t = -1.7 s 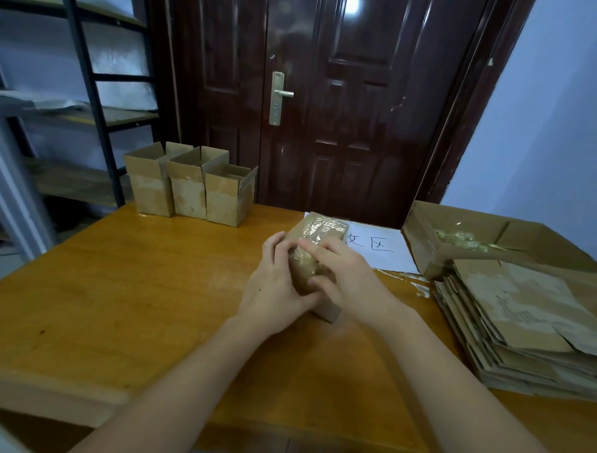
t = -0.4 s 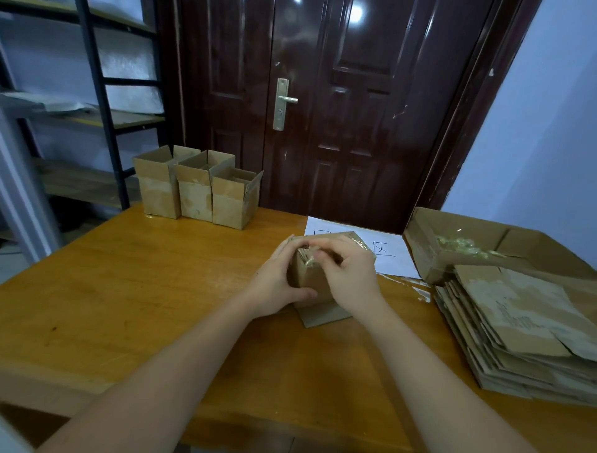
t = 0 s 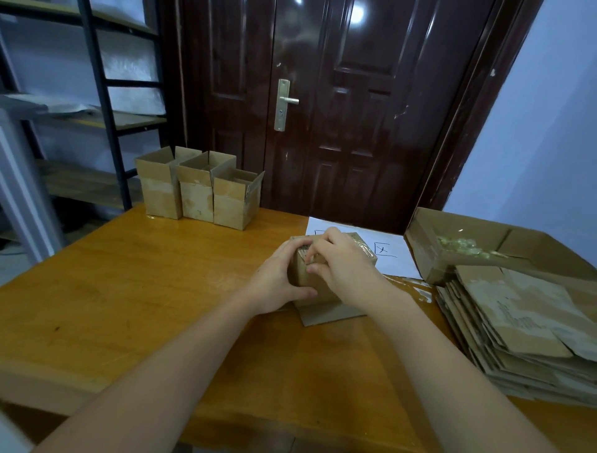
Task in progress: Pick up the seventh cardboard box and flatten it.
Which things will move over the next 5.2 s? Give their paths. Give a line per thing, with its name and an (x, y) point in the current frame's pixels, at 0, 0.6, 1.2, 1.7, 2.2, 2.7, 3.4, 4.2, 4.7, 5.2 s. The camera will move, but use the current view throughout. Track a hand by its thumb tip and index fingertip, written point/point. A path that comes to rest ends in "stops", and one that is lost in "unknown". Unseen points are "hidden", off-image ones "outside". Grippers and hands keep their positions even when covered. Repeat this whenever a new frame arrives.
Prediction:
small brown cardboard box: (326, 278) (326, 278) (330, 275) (331, 274) (331, 278) (337, 281) (341, 282) stops
strip of clear packing tape: (309, 257) (313, 266) (330, 246) (314, 250) (354, 245) (344, 250) (351, 247) (369, 246) (370, 244) (378, 247)
left hand: (319, 290)/(316, 240) (313, 292)/(317, 240) (316, 291)/(320, 240) (317, 292)/(314, 234) (314, 295)/(319, 240) (329, 286)/(323, 236) (342, 277)/(340, 237) (345, 278)/(345, 235) stops
right hand: (308, 264)/(309, 257) (322, 272)/(326, 271) (325, 237)/(336, 240) (316, 241)/(311, 248) (367, 240)/(357, 225) (331, 250)/(347, 248) (343, 239)/(348, 253) (370, 240)/(375, 236) (376, 247)/(382, 256) (379, 242)/(382, 259)

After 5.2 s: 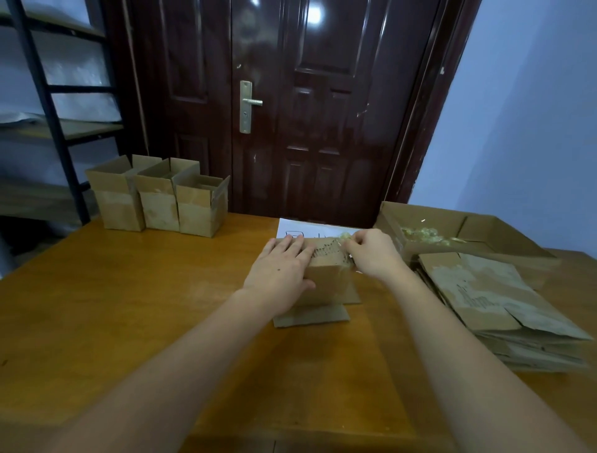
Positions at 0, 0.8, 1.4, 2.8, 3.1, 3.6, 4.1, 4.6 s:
strip of clear packing tape: (345, 243) (333, 248) (330, 245) (343, 243) (347, 246) (353, 262) (352, 260) (345, 261)
right hand: (346, 239)/(350, 255) (340, 235)/(338, 234) (330, 237)/(340, 238) (342, 238)/(334, 239) (340, 245)/(338, 244) (347, 246)/(366, 257) (352, 263)/(347, 258) (348, 253)/(354, 243)

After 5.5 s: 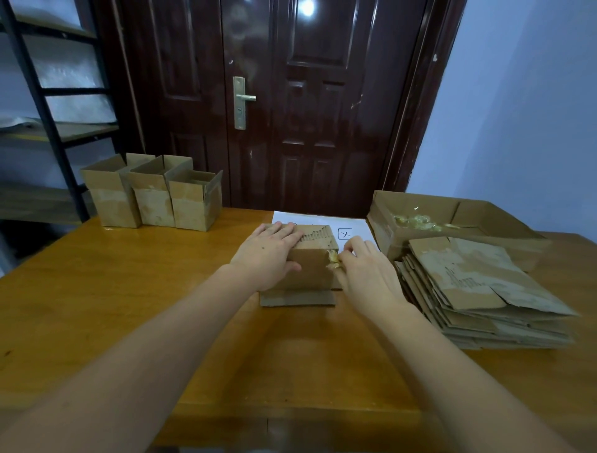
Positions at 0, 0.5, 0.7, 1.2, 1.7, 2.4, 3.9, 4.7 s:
strip of clear packing tape: (333, 260) (331, 252) (328, 257) (332, 272) (333, 292) (397, 207) hidden hidden
left hand: (302, 262)/(303, 225) (302, 260)/(303, 224) (303, 261)/(303, 224) (304, 261)/(303, 225) (303, 260)/(302, 223) (305, 259)/(303, 222) (301, 250)/(308, 221) (287, 239)/(293, 226)
right hand: (336, 265)/(343, 260) (332, 268)/(329, 249) (332, 266)/(331, 259) (339, 275)/(335, 266) (340, 291)/(339, 286) (402, 209)/(413, 183) (300, 252)/(297, 230) (314, 242)/(308, 226)

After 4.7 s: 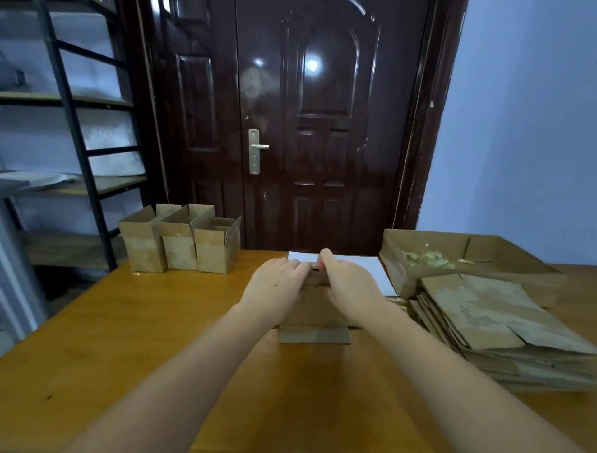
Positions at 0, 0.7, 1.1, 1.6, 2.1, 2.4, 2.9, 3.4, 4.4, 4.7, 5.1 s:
small brown cardboard box: (314, 304) (310, 297) (313, 301) (312, 299) (311, 296) (312, 297) (313, 297) (308, 293) (336, 323) (328, 321) (315, 302)
left hand: (303, 282)/(308, 269) (315, 289)/(303, 246) (316, 303)/(302, 259) (314, 298)/(306, 272) (315, 295)/(296, 253) (318, 296)/(299, 253) (319, 295)/(299, 255) (316, 301)/(288, 255) (344, 324)/(348, 308) (322, 299)/(326, 294) (297, 285)/(291, 301)
right hand: (329, 283)/(323, 269) (327, 306)/(313, 282) (311, 316)/(316, 255) (308, 315)/(316, 257) (308, 312)/(312, 263) (304, 316)/(308, 282) (311, 316)/(332, 259) (317, 303)/(327, 271) (320, 272)/(362, 266) (328, 281)/(344, 257) (334, 277)/(357, 243)

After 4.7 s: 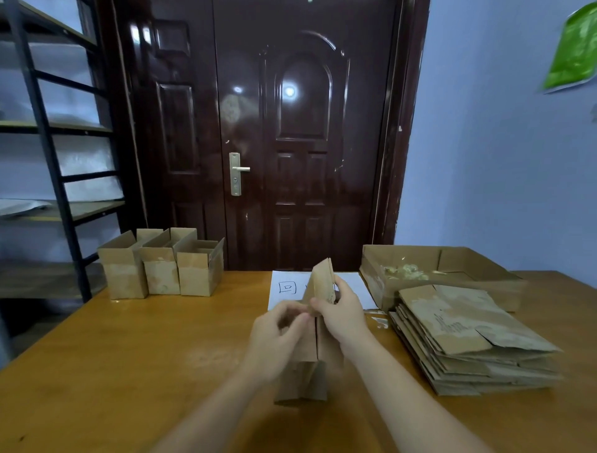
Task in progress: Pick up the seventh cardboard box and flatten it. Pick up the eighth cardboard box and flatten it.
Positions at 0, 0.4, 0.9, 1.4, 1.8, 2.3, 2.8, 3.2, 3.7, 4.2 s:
small brown cardboard box: (312, 336) (300, 318) (297, 321) (303, 352) (302, 359) (323, 332) (432, 264) (471, 306) (467, 320) (457, 325)
left hand: (306, 315)/(309, 310) (281, 303)/(276, 319) (278, 303)/(257, 298) (299, 340)/(276, 317) (296, 349)/(276, 322) (304, 293)/(302, 274) (397, 273)/(360, 242) (468, 319)/(434, 297) (461, 341)/(429, 315) (455, 336)/(429, 311)
right hand: (311, 297)/(325, 273) (316, 293)/(337, 259) (322, 306)/(328, 272) (316, 343)/(320, 318) (315, 349)/(320, 322) (346, 294)/(361, 294) (473, 251)/(483, 259) (512, 313)/(511, 312) (456, 326)/(466, 310) (453, 326)/(467, 310)

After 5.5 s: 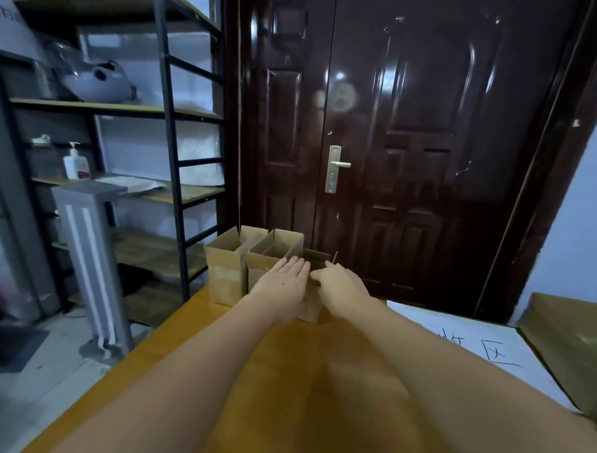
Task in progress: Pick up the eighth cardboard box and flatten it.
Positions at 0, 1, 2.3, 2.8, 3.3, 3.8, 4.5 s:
short brown cardboard box: (312, 285) (372, 354) (362, 375) (402, 371) (408, 363) (426, 370) (406, 422)
left hand: (307, 292)/(309, 259) (395, 406)/(390, 385) (396, 398)/(345, 340) (417, 431)/(336, 348) (405, 443)/(380, 362) outside/(426, 359) outside/(414, 397)
right hand: (321, 282)/(306, 274) (396, 446)/(407, 362) (391, 426)/(416, 354) (489, 432)/(526, 381) outside/(493, 393) (499, 428)/(526, 355) (460, 419)/(448, 394)

